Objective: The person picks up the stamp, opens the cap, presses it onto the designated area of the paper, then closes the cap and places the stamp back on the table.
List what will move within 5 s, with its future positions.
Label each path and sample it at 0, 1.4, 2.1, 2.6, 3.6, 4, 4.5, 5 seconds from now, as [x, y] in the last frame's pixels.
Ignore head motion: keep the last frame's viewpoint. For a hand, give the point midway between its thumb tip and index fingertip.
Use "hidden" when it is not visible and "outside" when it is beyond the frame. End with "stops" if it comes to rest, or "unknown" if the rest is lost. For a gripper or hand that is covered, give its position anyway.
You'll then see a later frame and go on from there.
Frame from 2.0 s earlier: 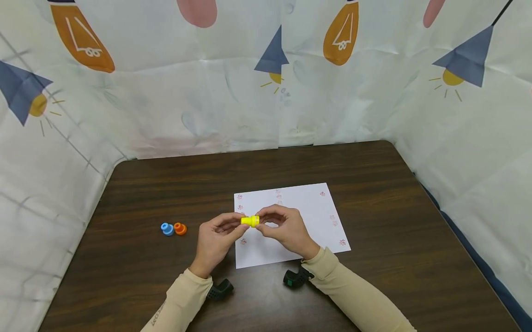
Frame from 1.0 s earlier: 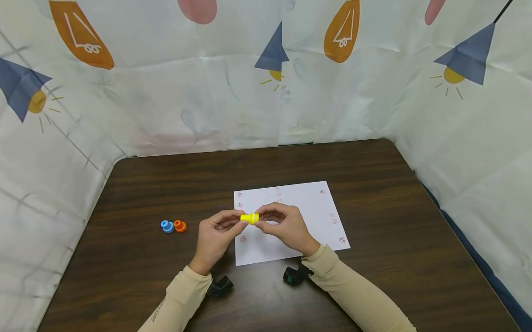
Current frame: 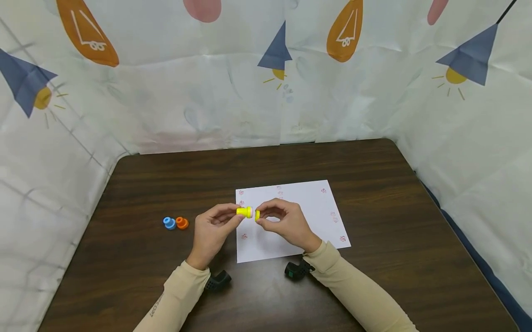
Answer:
yellow stamp: [244, 212] [240, 230] [241, 241] [243, 244] stops
yellow stamp cap: [258, 215] [274, 210] [277, 208] [279, 207] [280, 207] [280, 208] [286, 200] [294, 193]
left hand: [232, 214] [229, 232] [233, 243] [235, 246] stops
right hand: [248, 220] [266, 214] [269, 211] [270, 211] [271, 211] [272, 211] [278, 204] [287, 196]

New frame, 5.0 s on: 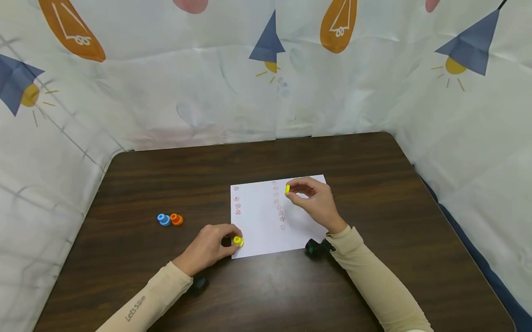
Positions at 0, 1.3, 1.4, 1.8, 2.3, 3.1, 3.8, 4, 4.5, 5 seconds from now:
yellow stamp: [239, 241] [237, 224] [238, 220] [242, 208] [252, 200] [261, 207] stops
yellow stamp cap: [288, 189] [300, 180] [300, 180] [295, 185] [285, 192] [276, 203] [273, 206] stops
left hand: [231, 246] [229, 228] [229, 224] [231, 210] [242, 201] [252, 208] stops
right hand: [280, 193] [292, 183] [292, 184] [287, 187] [278, 195] [268, 205] [265, 210] stops

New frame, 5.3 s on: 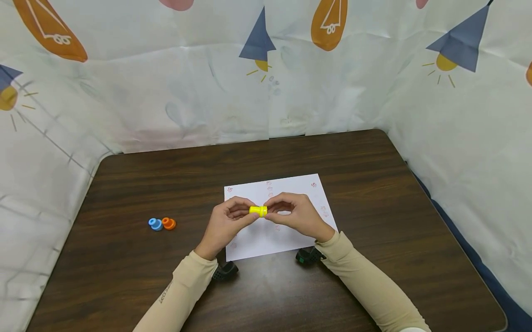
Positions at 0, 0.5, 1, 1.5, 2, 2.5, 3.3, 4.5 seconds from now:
yellow stamp: [257, 210] [257, 210] [256, 211] [253, 214] [229, 211] [202, 208] [191, 211] [186, 219]
yellow stamp cap: [265, 211] [265, 210] [264, 212] [261, 216] [235, 214] [208, 210] [196, 213] [189, 223]
left hand: [248, 213] [248, 213] [247, 213] [244, 216] [219, 212] [192, 210] [181, 214] [176, 223]
right hand: [256, 215] [257, 214] [255, 215] [252, 219] [273, 206] [295, 201] [308, 214] unknown

